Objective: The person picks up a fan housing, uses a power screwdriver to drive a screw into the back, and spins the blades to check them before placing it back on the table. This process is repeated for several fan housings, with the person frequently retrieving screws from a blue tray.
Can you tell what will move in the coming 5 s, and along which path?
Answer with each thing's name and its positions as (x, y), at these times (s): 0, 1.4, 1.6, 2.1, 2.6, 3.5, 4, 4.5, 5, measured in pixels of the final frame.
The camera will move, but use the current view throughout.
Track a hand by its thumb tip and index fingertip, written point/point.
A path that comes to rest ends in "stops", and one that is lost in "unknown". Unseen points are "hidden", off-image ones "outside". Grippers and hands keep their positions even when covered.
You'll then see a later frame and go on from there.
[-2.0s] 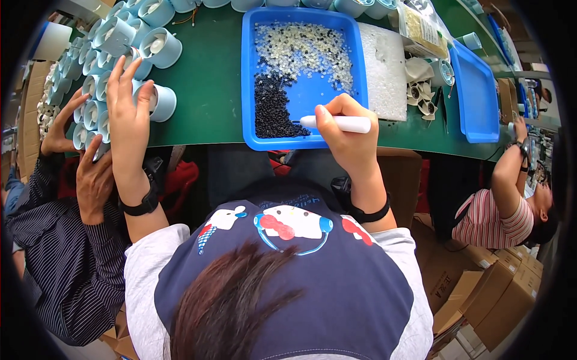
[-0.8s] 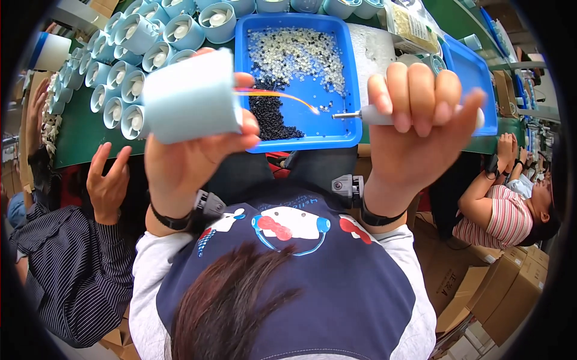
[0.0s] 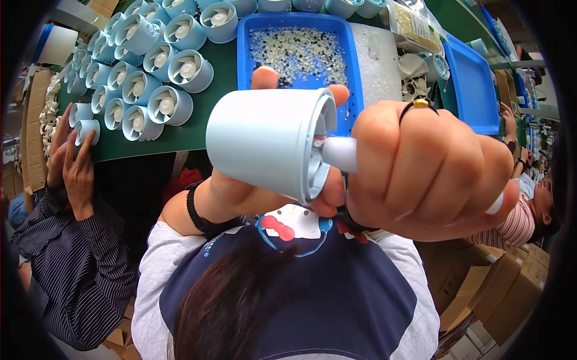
white power screwdriver: (397, 166) (390, 110) (400, 105) (422, 114) (423, 128) (427, 139) (427, 150) (419, 143) (410, 145)
light blue fan housing: (270, 143) (335, 69) (354, 68) hidden outside outside stops
light blue fan housing: hidden hidden hidden hidden hidden outside outside hidden (104, 56)
left hand: (221, 131)/(262, 65) (183, 69)/outside (151, 34)/outside outside outside outside outside unknown
right hand: (500, 212)/(453, 219) (313, 96)/(360, 30) (326, 100)/(376, 37) (399, 86)/(388, 72) (412, 105)/(402, 98) (419, 118)/(407, 112) (420, 129)/(409, 124) (410, 122)/(397, 118) (397, 122)/(384, 118)

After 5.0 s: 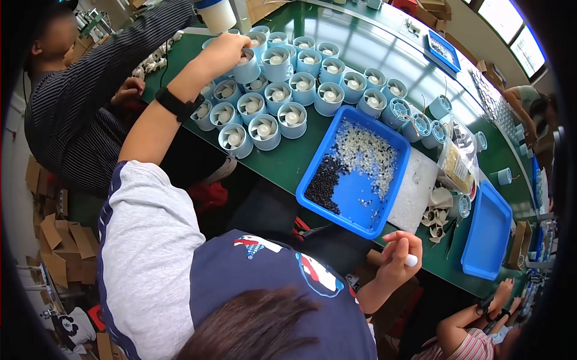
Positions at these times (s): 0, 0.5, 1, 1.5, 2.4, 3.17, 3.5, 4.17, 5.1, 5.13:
white power screwdriver: (408, 259) (395, 253) (388, 218) (388, 197) (379, 211) (385, 232) (384, 230) (402, 229) (436, 239) (435, 239)
light blue fan housing: (235, 140) (235, 140) (234, 155) (209, 129) (263, 140) (275, 121) (276, 120) (266, 179) (307, 199) (313, 196)
left hand: (243, 52)/(249, 46) (230, 121)/(224, 107) (233, 167)/(230, 138) (196, 132)/(208, 110) (256, 149)/(243, 120) (276, 129)/(270, 106) (277, 124)/(270, 102) (242, 157)/(268, 150) (289, 194)/(319, 169) (294, 193)/(325, 167)
right hand: (406, 239)/(399, 233) (426, 256)/(402, 233) (387, 209)/(386, 210) (384, 185)/(385, 187) (374, 196)/(375, 205) (381, 218)/(380, 229) (379, 216)/(378, 225) (409, 215)/(402, 226) (464, 237)/(442, 237) (469, 239)/(445, 237)

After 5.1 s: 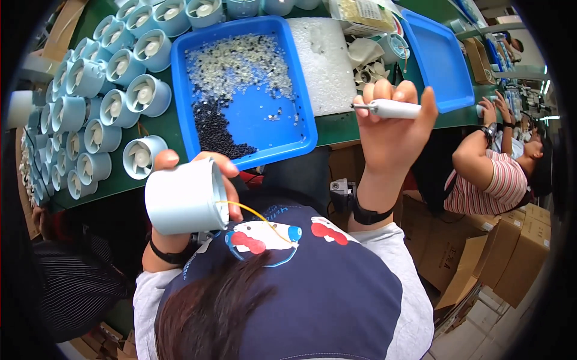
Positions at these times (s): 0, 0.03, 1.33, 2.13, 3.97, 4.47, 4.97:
white power screwdriver: (392, 109) (393, 112) (312, 219) (284, 171) (314, 120) (304, 115) (306, 128)
light blue fan housing: (187, 197) (185, 191) (224, 227) (221, 148) hidden hidden hidden
light blue fan housing: (144, 157) (144, 157) (144, 157) (144, 157) (144, 157) (144, 161) (133, 177)
left hand: (171, 204)/(177, 145) (171, 202)/(177, 139) (194, 222)/(194, 120) (165, 198)/(136, 96) unknown
right hand: (428, 90)/(400, 104) (439, 91)/(405, 105) (472, 238)/(406, 241) (225, 162)/(226, 93) (305, 112)/(304, 109) (290, 99)/(296, 111) (288, 115)/(301, 126)

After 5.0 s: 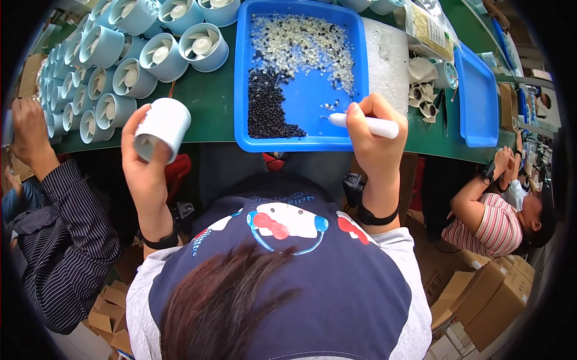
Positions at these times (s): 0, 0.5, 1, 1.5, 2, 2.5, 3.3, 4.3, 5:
white power screwdriver: (362, 124) (352, 137) (370, 131) (401, 137) (412, 186) (438, 192) (415, 184) (406, 172) (447, 176)
light blue fan housing: (162, 130) (179, 153) (215, 153) (151, 150) (251, 131) (319, 155) (302, 111) (291, 110) outside
left hand: (168, 138)/(150, 107) (158, 154)/(164, 102) (201, 156)/(207, 106) (141, 157)/(143, 99) (215, 142)/(266, 72) (305, 160)/(329, 93) (279, 119)/(306, 47) (296, 24)/(328, 56) outside
right hand: (349, 107)/(358, 121) (340, 118)/(346, 133) (360, 113)/(364, 130) (444, 111)/(417, 125) (514, 225)/(455, 237) (496, 210)/(446, 218) (359, 195)/(405, 116) (354, 178)/(391, 101) (443, 150)/(441, 129)

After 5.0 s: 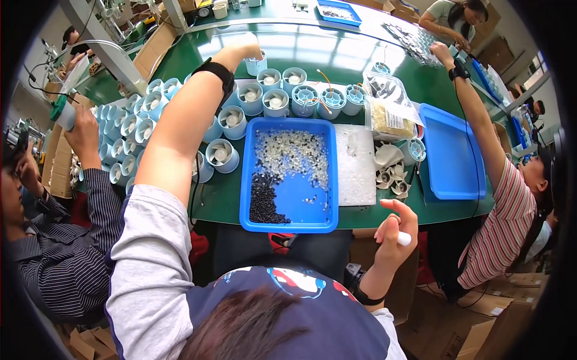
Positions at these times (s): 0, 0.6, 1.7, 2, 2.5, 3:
white power screwdriver: (402, 238) (265, 215) (245, 284) (269, 304) (370, 246) (393, 243)
light blue fan housing: (256, 62) (252, 98) hidden hidden hidden hidden
left hand: (258, 59)/(252, 37) (352, 48)/(333, 19) (334, 128)/(322, 86) (216, 167)/(216, 128) (262, 238)/(265, 215) (273, 248)/(275, 220)
right hand: (391, 218)/(392, 201) (254, 209)/(262, 183) (235, 273)/(243, 268) (248, 286)/(249, 279) (403, 244)/(367, 227) (426, 243)/(394, 227)

